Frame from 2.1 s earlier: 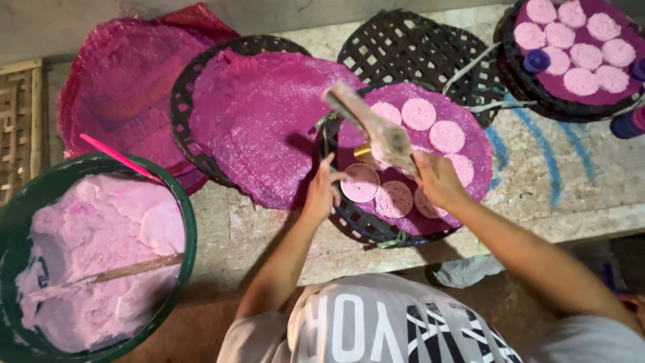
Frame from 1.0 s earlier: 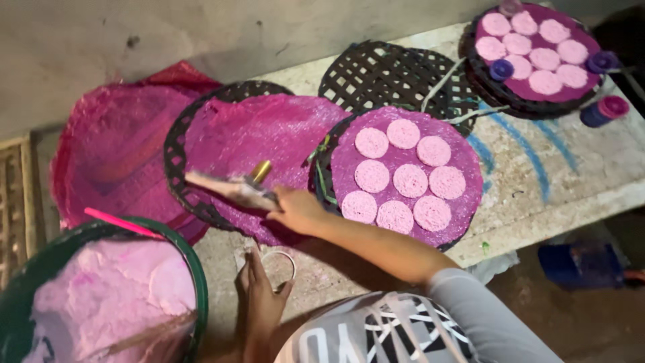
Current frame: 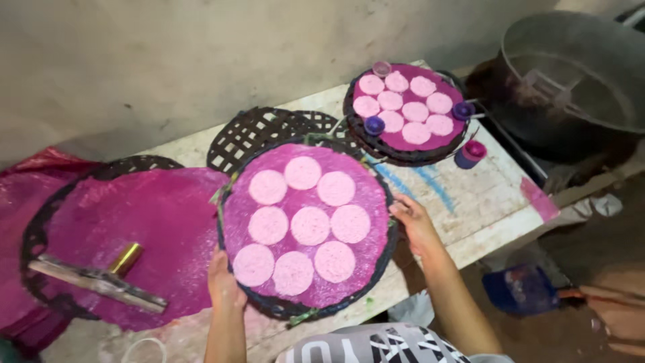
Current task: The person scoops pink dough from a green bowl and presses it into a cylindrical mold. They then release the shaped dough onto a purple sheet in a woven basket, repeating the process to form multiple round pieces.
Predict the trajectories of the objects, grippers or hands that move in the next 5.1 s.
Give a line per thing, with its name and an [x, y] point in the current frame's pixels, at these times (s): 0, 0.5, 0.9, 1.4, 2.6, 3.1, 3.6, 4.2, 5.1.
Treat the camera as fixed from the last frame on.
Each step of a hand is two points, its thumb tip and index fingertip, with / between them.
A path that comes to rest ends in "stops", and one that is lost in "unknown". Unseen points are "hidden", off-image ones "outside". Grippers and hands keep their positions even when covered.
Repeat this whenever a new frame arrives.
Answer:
lined woven tray with nine dough rounds: [305, 227] [379, 131] [392, 110] stops
black woven lattice tray: [267, 136] [267, 136] [267, 136] [267, 136] [267, 136] [267, 136] [267, 136] [265, 161] [257, 216]
round purple sheet: [136, 242] [136, 242] [136, 242] [136, 242] [136, 242] [136, 242] [136, 242] [157, 240] [138, 203]
small magenta cup: [474, 150] [467, 150] [461, 151] [454, 151] [371, 78] [431, 62] [439, 77] stops
small bright pink cup: hidden hidden hidden hidden [363, 83] [350, 79] stops
left hand: [221, 256]/[226, 241] [315, 121]/[316, 112] [342, 92]/[344, 86] [331, 116]/[329, 108] [331, 196]/[331, 178] [322, 206]/[321, 192] [290, 222]/[285, 209] [187, 314]/[172, 303] [61, 250]/[56, 246]
right hand: [392, 211]/[390, 199] [458, 116]/[456, 108] [469, 93]/[472, 80] [465, 126]/[470, 112] [370, 77]/[380, 55] [419, 55]/[440, 44] [327, 165]/[321, 164] [287, 186]/[289, 187] [303, 247]/[303, 240]

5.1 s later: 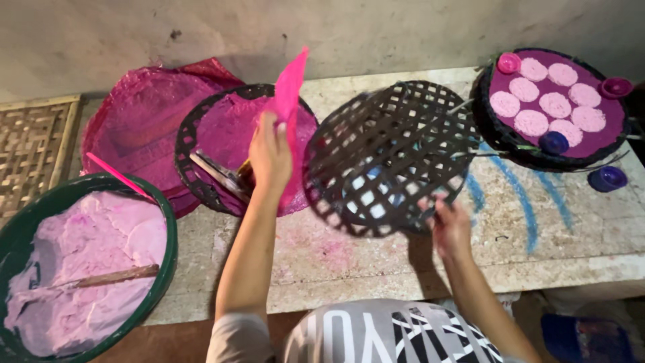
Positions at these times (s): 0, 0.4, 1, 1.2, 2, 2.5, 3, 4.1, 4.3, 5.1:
wooden-handled mold with brass cylinder: [232, 179] [232, 179] [259, 188] [259, 188] [254, 184] [257, 192] [246, 162] [323, 333] [268, 293] [176, 292]
wooden-handled white plunger: [220, 176] [220, 176] [253, 193] [253, 197] [254, 195] [259, 207] [261, 165] [355, 328] [358, 301] [223, 233]
black woven lattice tray: [383, 163] [377, 204] [362, 202] [349, 203] [346, 202] [346, 202] [346, 202] [346, 202] [346, 202] hidden
round purple sheet: [290, 116] [340, 173] [348, 186] [348, 185] [351, 161] [357, 180] [352, 173] stops
round purple sheet: [237, 141] [237, 141] [237, 141] [237, 141] [238, 105] [229, 125] stops
left hand: [282, 125]/[278, 120] [397, 198]/[399, 191] [256, 206]/[242, 193] [251, 193]/[224, 170] [165, 98]/[162, 100] [252, 174]/[244, 148] [228, 157]/[217, 146] [311, 332]/[317, 315] [268, 310]/[274, 298] [160, 315]/[172, 290]
right hand: [439, 202]/[440, 196] [421, 234]/[418, 225] [419, 204]/[431, 188] [400, 188]/[413, 168] [414, 174]/[420, 174] [416, 191]/[428, 180] [381, 189]/[387, 174] [374, 321]/[376, 302] [370, 300]/[367, 277] [172, 276]/[153, 280]

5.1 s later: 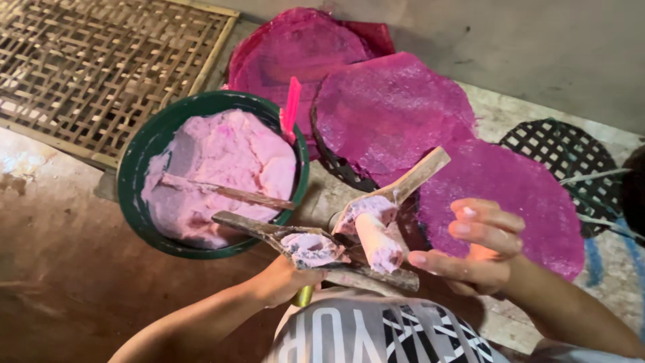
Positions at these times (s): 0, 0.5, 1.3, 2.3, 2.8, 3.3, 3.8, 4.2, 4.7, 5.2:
wooden-handled mold with brass cylinder: [310, 252] [281, 245] [134, 219] [113, 211] [194, 203] [151, 185] [165, 169] [203, 185] stops
wooden-handled white plunger: [371, 217] [340, 215] [96, 161] [84, 159] [226, 151] [149, 111] [170, 108] [245, 131] [247, 133] [237, 135]
flat wooden dough stick: [240, 195] [240, 195] [229, 180] [223, 145] [245, 170] [230, 205] [246, 185] [272, 165] [270, 167] [263, 174]
left hand: [324, 275]/[338, 256] [284, 267]/[303, 247] [142, 201]/[138, 194] [113, 199]/[98, 194] [205, 203]/[174, 168] [160, 160]/[114, 134] [165, 160]/[117, 129] [219, 186]/[197, 145] [217, 184]/[197, 149] [213, 191]/[188, 154]
right hand: [435, 266]/[417, 262] [345, 243]/[330, 260] [256, 206]/[250, 173] [219, 153]/[210, 153] [217, 198]/[208, 179] [231, 207]/[210, 185] [261, 194]/[242, 179] [242, 176]/[235, 161] [241, 185]/[238, 175] [228, 188]/[218, 166]

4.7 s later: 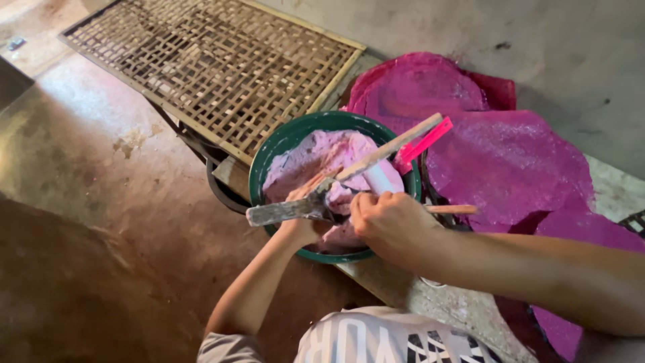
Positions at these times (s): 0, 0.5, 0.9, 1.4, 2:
wooden-handled mold with brass cylinder: [321, 204] [319, 206] [293, 202] [283, 192] [292, 173]
wooden-handled white plunger: [371, 163] [363, 164] [336, 148] [295, 132] [294, 115]
flat wooden dough stick: [413, 210] [411, 217] [461, 187] [348, 185] [357, 218]
left hand: [345, 209]/[338, 173] [343, 215]/[334, 178] [310, 187]/[302, 154] [295, 169]/[286, 162] [297, 161]/[266, 140]
right hand: [378, 220]/[378, 209] [370, 221]/[366, 198] [412, 210]/[400, 200] [375, 227]/[356, 176] [368, 227]/[356, 209]

